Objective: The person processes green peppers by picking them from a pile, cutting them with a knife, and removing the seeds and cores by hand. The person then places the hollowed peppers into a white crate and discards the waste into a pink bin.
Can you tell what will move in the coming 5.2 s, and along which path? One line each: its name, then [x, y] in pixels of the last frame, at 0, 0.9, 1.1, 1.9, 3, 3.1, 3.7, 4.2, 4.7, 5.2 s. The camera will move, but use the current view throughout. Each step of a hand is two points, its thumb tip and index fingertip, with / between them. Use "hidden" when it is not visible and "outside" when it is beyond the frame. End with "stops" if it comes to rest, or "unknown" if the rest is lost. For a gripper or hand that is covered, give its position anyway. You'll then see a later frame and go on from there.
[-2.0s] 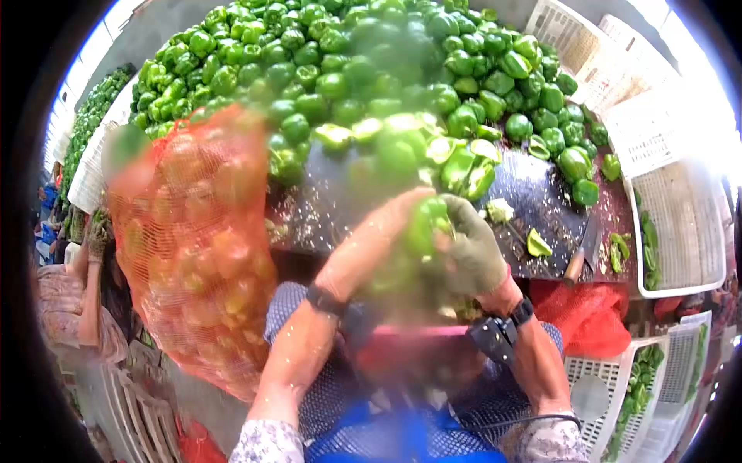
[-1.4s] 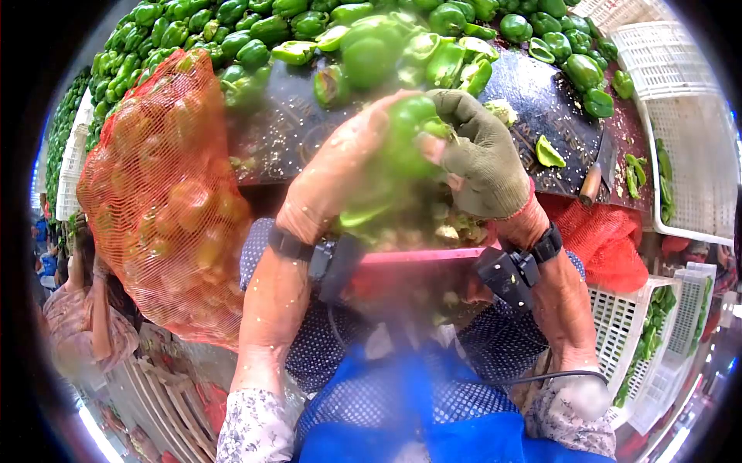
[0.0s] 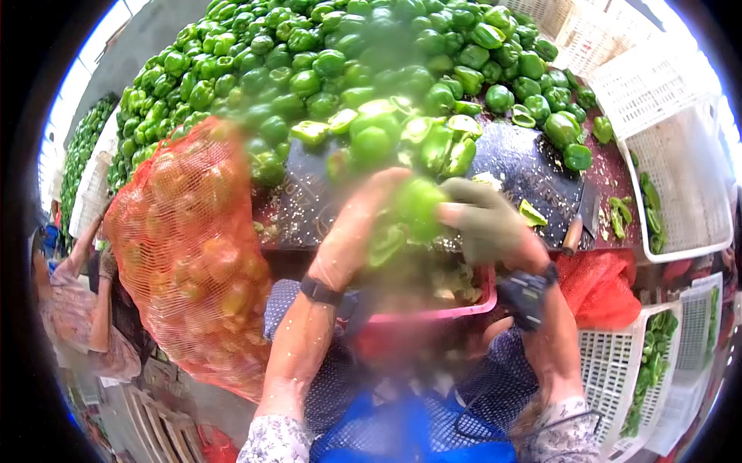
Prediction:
split green pepper: [417, 208] [669, 296] hidden hidden hidden hidden hidden hidden hidden hidden
split green pepper: [450, 153] [450, 153] [450, 153] [450, 153] [450, 153] [450, 153] [425, 205] [469, 177] [414, 192] [404, 218]
left hand: [387, 178]/[400, 173] [378, 181]/[399, 161] [367, 181]/[388, 165] [323, 173]/[345, 157] [301, 178]/[326, 161] [308, 179]/[333, 164] [393, 194]/[398, 177] [430, 204]/[434, 182] [424, 204]/[424, 172] [413, 203]/[423, 181]
right hand: [448, 205]/[433, 199] [656, 297]/[668, 278] [679, 311]/[694, 289] [390, 245]/[392, 216] [421, 292]/[419, 284] [407, 286]/[405, 280] [427, 224]/[433, 215] [483, 201]/[485, 186] [443, 201]/[426, 190] [412, 213]/[401, 203]

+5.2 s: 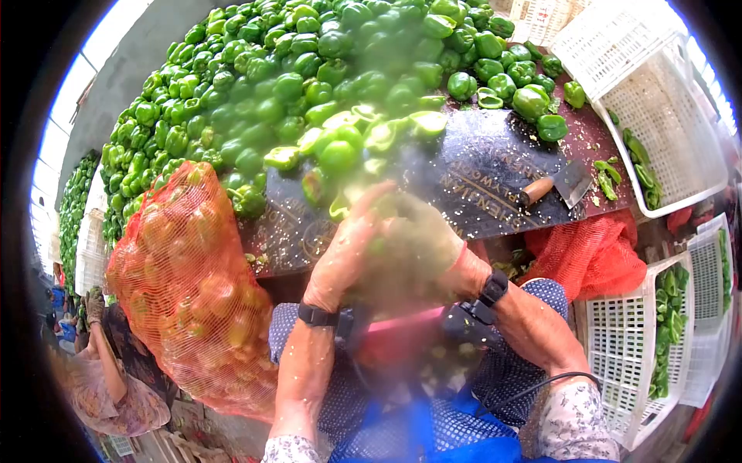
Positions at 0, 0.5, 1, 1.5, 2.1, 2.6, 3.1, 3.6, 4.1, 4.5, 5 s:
split green pepper: [380, 226] [329, 218] [364, 232] [363, 231] [411, 210] hidden hidden hidden hidden hidden hidden
split green pepper: hidden hidden hidden hidden hidden hidden [345, 197] [348, 213] [354, 207] [352, 229] [350, 232]
left hand: [375, 212]/[388, 186] [329, 203]/[340, 173] [363, 219]/[367, 190] [359, 219]/[361, 192] [339, 210]/[384, 183] [230, 212]/[246, 178] [241, 201]/[255, 177] [330, 203]/[355, 185] [341, 203]/[357, 184] [348, 213]/[354, 192] [348, 216]/[361, 198]
right hand: [378, 221]/[369, 213] [405, 238]/[411, 225] [375, 216]/[378, 206] [373, 224]/[371, 218] [410, 239]/[397, 228] [677, 268]/[686, 245] [361, 207]/[352, 199] [351, 242]/[343, 210] [356, 242]/[361, 213] [356, 248]/[355, 225] [358, 251]/[349, 235]

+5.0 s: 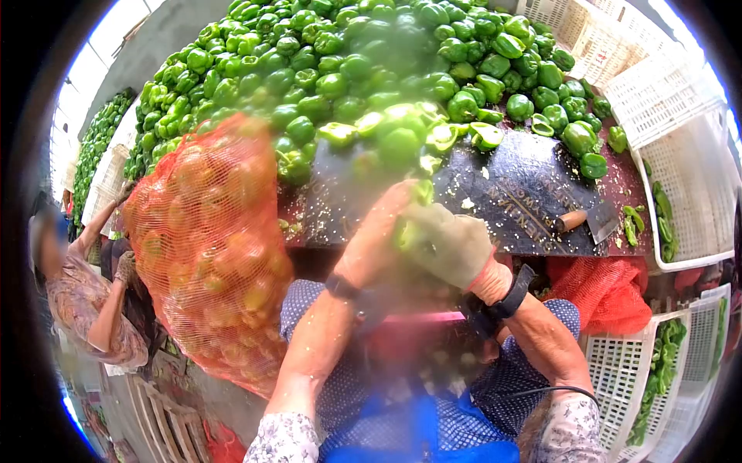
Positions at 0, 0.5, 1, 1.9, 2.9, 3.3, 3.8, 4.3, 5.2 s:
split green pepper: [412, 218] [405, 199] [435, 201] [416, 206] [499, 197] hidden hidden hidden hidden
split green pepper: [485, 137] [485, 137] [485, 137] [485, 137] hidden hidden [488, 135] [486, 171] [437, 211]
left hand: [414, 202]/[426, 188] [400, 179]/[401, 168] [420, 185]/[439, 175] [405, 179]/[415, 161] [397, 166]/[446, 161] [409, 191]/[433, 170] [388, 168]/[407, 155] [415, 179]/[426, 167] [444, 190]/[450, 171]
right hand: [415, 237]/[412, 220] [457, 222]/[461, 186] [430, 210]/[424, 210] [425, 250]/[416, 242] [516, 204]/[500, 178] [684, 337]/[696, 331] [498, 143]/[502, 128] [483, 175]/[486, 162] [452, 227]/[448, 190]

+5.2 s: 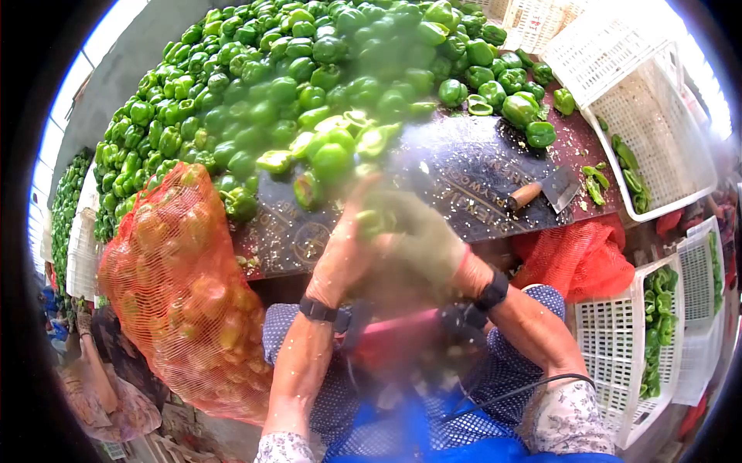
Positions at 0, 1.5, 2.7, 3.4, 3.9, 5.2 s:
split green pepper: [374, 220] [354, 237] [371, 240] [345, 262] [379, 246] hidden
pepper core with green stem: hidden [433, 208] [472, 188] stops
left hand: [366, 201]/[375, 177] [362, 227]/[357, 199] [361, 202]/[373, 186] [330, 190]/[345, 183] [332, 186]/[350, 181] [290, 184]/[304, 175]
right hand: [381, 236]/[373, 199] [420, 205]/[418, 177] [390, 229]/[393, 224] [357, 280]/[341, 270] [396, 268]/[389, 246] [371, 145]/[379, 139]

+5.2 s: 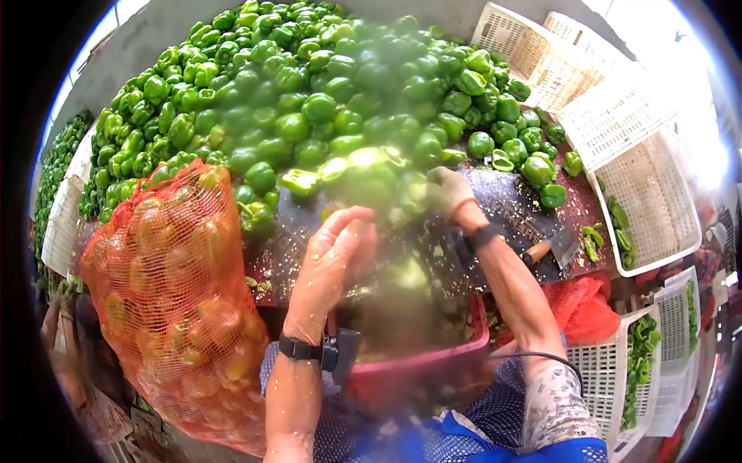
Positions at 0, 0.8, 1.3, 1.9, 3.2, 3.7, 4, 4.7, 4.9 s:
split green pepper: [415, 191] [412, 236] [422, 262] [425, 270] [407, 274] [421, 270] [426, 261] [416, 275] [386, 255]
left hand: [358, 222]/[368, 214] [407, 234]/[407, 207] [418, 245]/[427, 225] [417, 253]/[425, 239] [397, 242]/[409, 227] [424, 255]/[425, 237] [440, 271]/[436, 241] [421, 260]/[418, 239] [384, 228]/[399, 218]
right hand: [421, 191]/[425, 185] [441, 243]/[432, 225] [430, 269]/[418, 239] [420, 286]/[410, 261] [453, 273]/[440, 254] [424, 278]/[422, 264] [421, 271]/[426, 263] [427, 281]/[422, 277] [423, 304]/[424, 300]

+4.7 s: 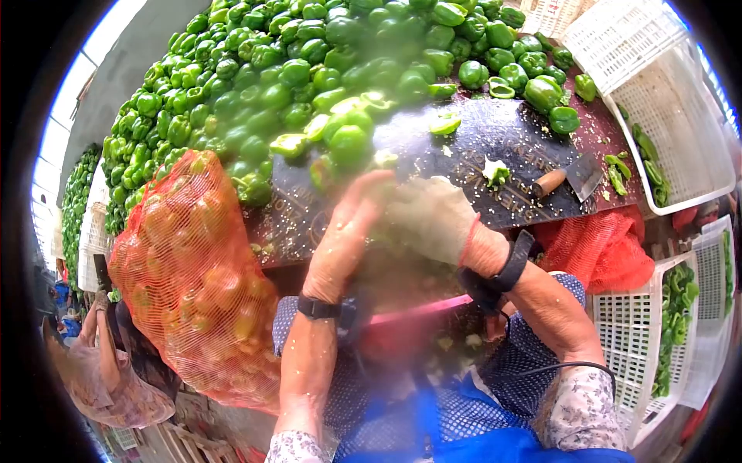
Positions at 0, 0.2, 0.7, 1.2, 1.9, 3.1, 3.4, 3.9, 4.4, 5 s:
split green pepper: [385, 214] [344, 197] [395, 223] [372, 202] [373, 212] [382, 223] [377, 220] [368, 215] [383, 215] hidden
green pepper half: [445, 125] [445, 125] [445, 125] [445, 125] [387, 142] [387, 173] [395, 194] [435, 156] [391, 208] hidden
left hand: [380, 196]/[385, 175] [331, 169]/[357, 157] [387, 194]/[399, 176] [357, 174]/[373, 162] [348, 170]/[376, 169] [362, 203]/[375, 182] [370, 205]/[376, 185] [362, 182]/[374, 165] [364, 171]/[375, 157] [285, 178]/[300, 151]
right hand: [400, 219]/[393, 216] [407, 247]/[409, 242] [403, 202]/[409, 191] [397, 223]/[408, 214] [416, 151]/[403, 143] [426, 177]/[416, 167] [400, 223]/[390, 211] [448, 160]/[437, 126] [384, 215]/[379, 195] [709, 291]/[715, 268]

